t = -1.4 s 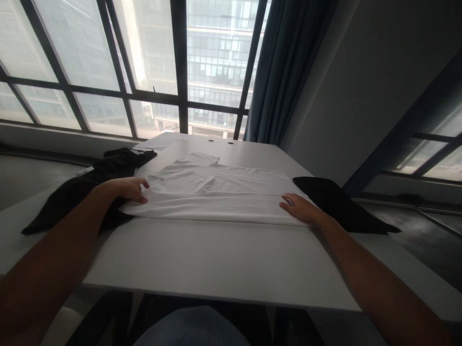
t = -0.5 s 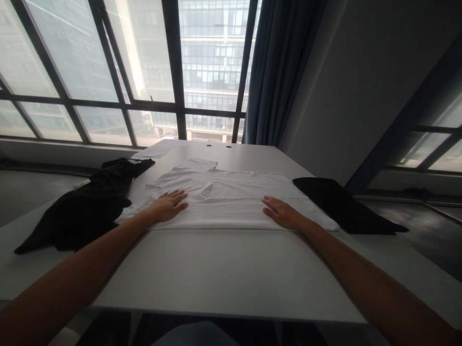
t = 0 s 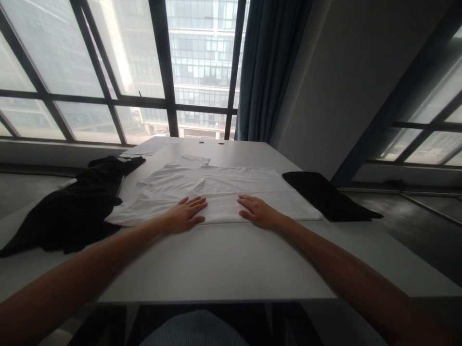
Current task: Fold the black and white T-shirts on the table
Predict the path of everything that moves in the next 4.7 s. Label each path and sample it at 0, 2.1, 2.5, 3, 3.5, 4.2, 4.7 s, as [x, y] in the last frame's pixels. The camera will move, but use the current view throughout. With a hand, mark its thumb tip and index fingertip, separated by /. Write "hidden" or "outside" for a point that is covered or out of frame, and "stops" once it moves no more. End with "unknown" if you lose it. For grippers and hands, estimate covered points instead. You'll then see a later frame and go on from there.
white T-shirt: [215, 193] [206, 195] [207, 202] stops
left hand: [206, 218]/[210, 205] [181, 140]/[178, 140] [164, 195]/[164, 194] [172, 196]/[170, 198] [159, 212]/[167, 205] [166, 187]/[158, 183] [162, 173]/[157, 172]
right hand: [239, 212]/[236, 201] [261, 181]/[261, 180] [264, 180]/[264, 169] [268, 178]/[266, 178] [281, 185]/[277, 186] [271, 185]/[270, 183] [262, 185]/[263, 183]

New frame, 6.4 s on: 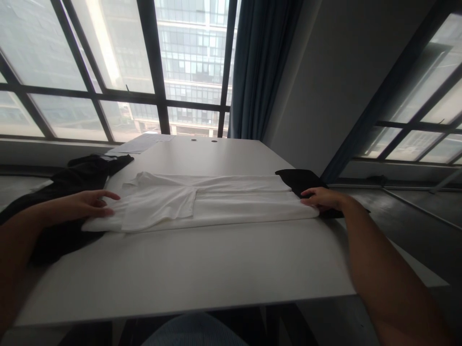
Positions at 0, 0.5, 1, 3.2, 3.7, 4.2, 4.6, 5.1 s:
white T-shirt: [204, 201] [204, 201] [205, 203] [205, 179] [205, 179] [214, 184] [213, 191] [214, 190]
left hand: [118, 210]/[118, 202] [103, 216]/[109, 210] [123, 208]/[119, 203] unknown
right hand: [300, 202]/[299, 197] [304, 210]/[302, 204] unknown

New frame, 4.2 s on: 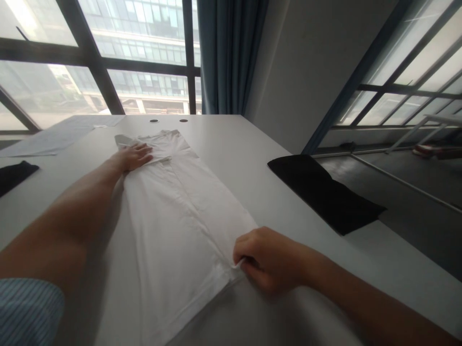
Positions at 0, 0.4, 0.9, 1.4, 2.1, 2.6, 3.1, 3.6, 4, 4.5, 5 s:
white T-shirt: [177, 207] [181, 210] [178, 219] [172, 226] [174, 222] [164, 272] [169, 265] [162, 257] [166, 233] [170, 225] [170, 223]
right hand: [250, 266]/[241, 269] [231, 247]/[235, 242] [240, 220]/[239, 216] [243, 222]/[240, 221] [243, 230]/[240, 229] [262, 274]/[239, 263] [240, 259]/[235, 267] [225, 221]/[221, 214] [218, 240]/[217, 209] [208, 225]/[205, 199] [211, 210]/[211, 191]

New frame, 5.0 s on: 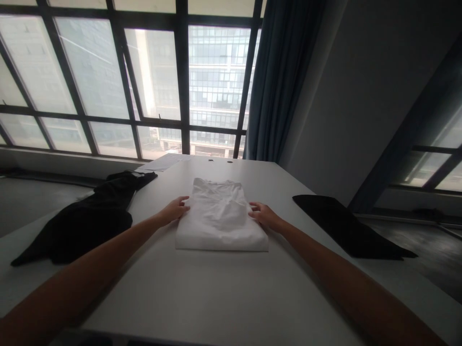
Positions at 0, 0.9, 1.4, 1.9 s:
left hand: [192, 207]/[190, 196] [192, 234]/[192, 229] [192, 241]/[189, 234] [195, 234]/[198, 220]
right hand: [247, 213]/[247, 204] [257, 242]/[255, 238] [257, 250]/[262, 244] [255, 240]/[253, 232]

